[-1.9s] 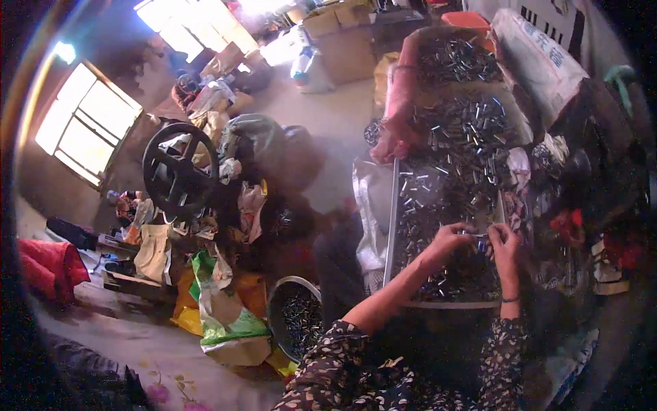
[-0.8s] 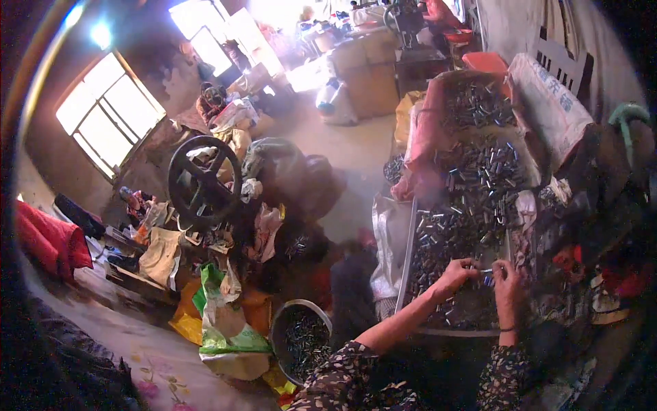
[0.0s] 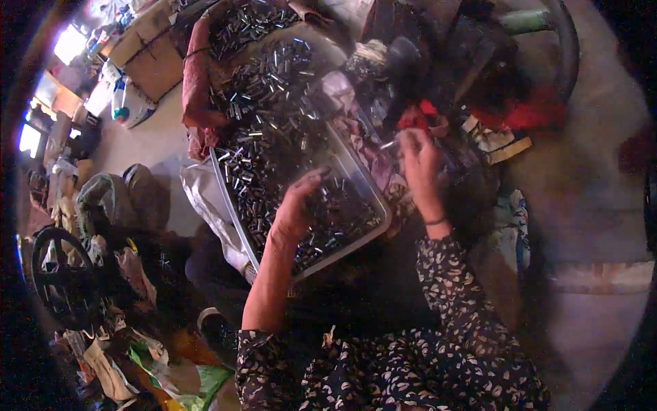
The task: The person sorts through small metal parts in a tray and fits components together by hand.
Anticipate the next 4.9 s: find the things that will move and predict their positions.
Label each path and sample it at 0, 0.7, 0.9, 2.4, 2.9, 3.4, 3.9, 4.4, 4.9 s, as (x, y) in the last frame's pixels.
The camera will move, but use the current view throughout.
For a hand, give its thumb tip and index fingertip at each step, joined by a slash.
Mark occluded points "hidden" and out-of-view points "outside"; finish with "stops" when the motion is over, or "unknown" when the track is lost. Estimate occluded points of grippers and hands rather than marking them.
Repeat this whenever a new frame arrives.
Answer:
green press handwheel with red cloth wrap: (536, 46) (536, 46) (536, 46) (535, 35) (530, 30) (525, 25) (517, 18) stops
small metal tube part: (389, 145) (351, 172) (349, 175) hidden hidden hidden hidden hidden hidden
handful of small metal tubes: hidden hidden hidden hidden hidden (340, 133) (282, 200) stops
left hand: (320, 181)/(328, 173) (340, 179)/(342, 176) (342, 180)/(344, 180) (366, 111)/(365, 118) (377, 104)/(372, 113) (332, 121)/(340, 115) (265, 184)/(275, 174) stops
right hand: (402, 134)/(402, 136) (354, 159)/(353, 151) (365, 164)/(362, 155) (520, 12)/(536, 14) unknown

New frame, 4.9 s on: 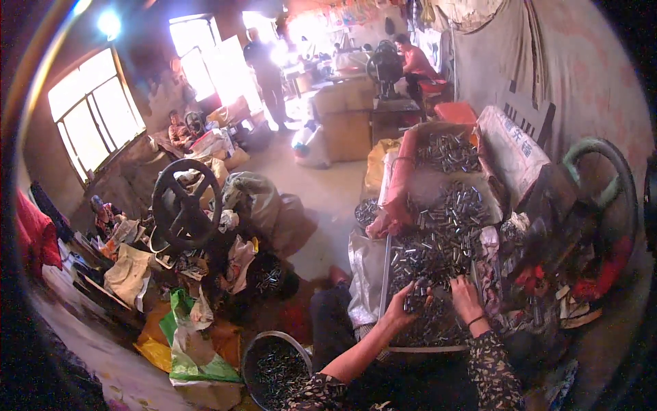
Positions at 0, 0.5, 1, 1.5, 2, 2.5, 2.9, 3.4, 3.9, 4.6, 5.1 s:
handful of small metal tubes: (416, 299) (403, 294) (411, 300) (428, 288) (442, 296) (438, 297) (435, 297) (413, 301) (424, 285) hidden hidden
left hand: (411, 282)/(423, 281) (410, 287)/(410, 281) (404, 280)/(417, 280) (433, 285)/(436, 280) (448, 300)/(447, 296) (444, 299)/(442, 291) (439, 299)/(437, 292) (421, 288)/(429, 293) (427, 266)/(434, 268) (452, 281)/(456, 274) (458, 282)/(460, 284)
right hand: (458, 288)/(454, 281) (459, 291)/(459, 286) (461, 283)/(460, 283) (462, 289)/(460, 284) (453, 302)/(454, 296) (450, 304)/(451, 297) (447, 309)/(449, 302) (475, 281)/(472, 281) (488, 273)/(486, 270) (486, 279)/(483, 278) (484, 281)/(483, 281)

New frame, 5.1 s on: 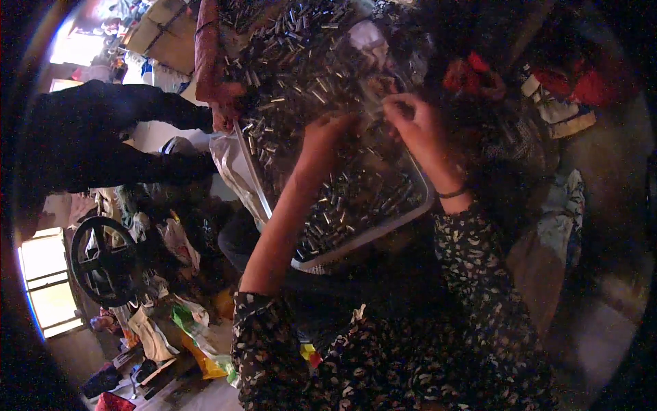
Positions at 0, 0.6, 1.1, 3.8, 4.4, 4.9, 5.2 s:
small metal tube part: hidden (357, 121) (358, 126) (340, 179) (345, 175) (342, 169) (341, 178)
left hand: (350, 121)/(356, 121) (345, 129)/(351, 122) (356, 142)/(354, 134) (336, 180)/(345, 166) (343, 185)/(348, 172) (341, 178)/(347, 165) (338, 187)/(344, 175)
right hand: (386, 105)/(388, 104) (367, 122)/(370, 119) (367, 121)/(371, 118) (437, 130)/(425, 134) (491, 239)/(482, 246) (461, 226)/(454, 229) (422, 183)/(414, 182)

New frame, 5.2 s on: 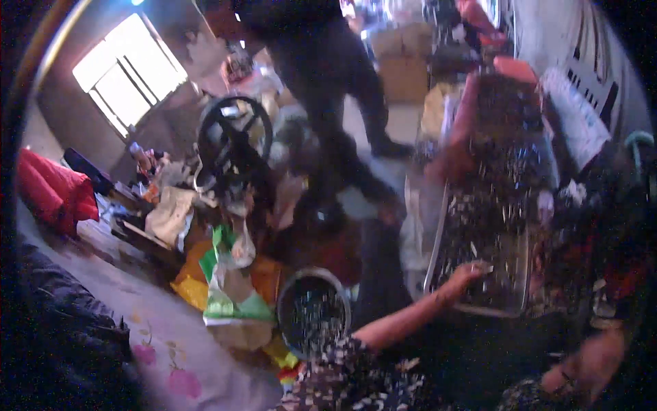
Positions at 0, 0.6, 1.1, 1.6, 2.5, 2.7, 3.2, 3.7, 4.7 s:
left hand: (483, 272)/(488, 269) (481, 272)/(487, 265) (476, 268)/(480, 260) (478, 265)/(483, 263) (484, 272)/(488, 267) (486, 268)/(491, 263) (480, 266)/(484, 261) (478, 262)/(482, 256) (489, 265)/(492, 260)
right hand: (544, 289)/(538, 288) (505, 253)/(503, 254) (511, 246)/(513, 248) (542, 276)/(539, 274) (518, 250)/(517, 254) (497, 254)/(497, 256) (495, 255)/(494, 258) (495, 254)/(494, 256) outside

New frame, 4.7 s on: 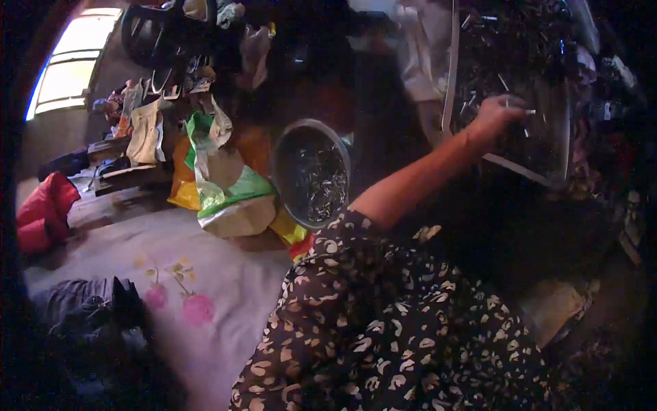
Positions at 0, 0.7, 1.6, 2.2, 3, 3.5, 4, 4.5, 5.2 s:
left hand: (522, 113)/(525, 108) (507, 128)/(519, 110) (520, 104)/(521, 101) (528, 109)/(530, 107) (524, 108)/(528, 109) (508, 117)/(511, 112) (525, 111)/(526, 110) (524, 105)/(527, 101) (529, 110)/(528, 112)
right hand: (517, 323)/(516, 321) (537, 105)/(535, 107) (552, 110)/(548, 108) (554, 110)/(548, 112) (572, 125)/(567, 124) (612, 149)/(614, 145) (613, 149)/(614, 148) (550, 117)/(546, 116) (550, 115)/(547, 115)

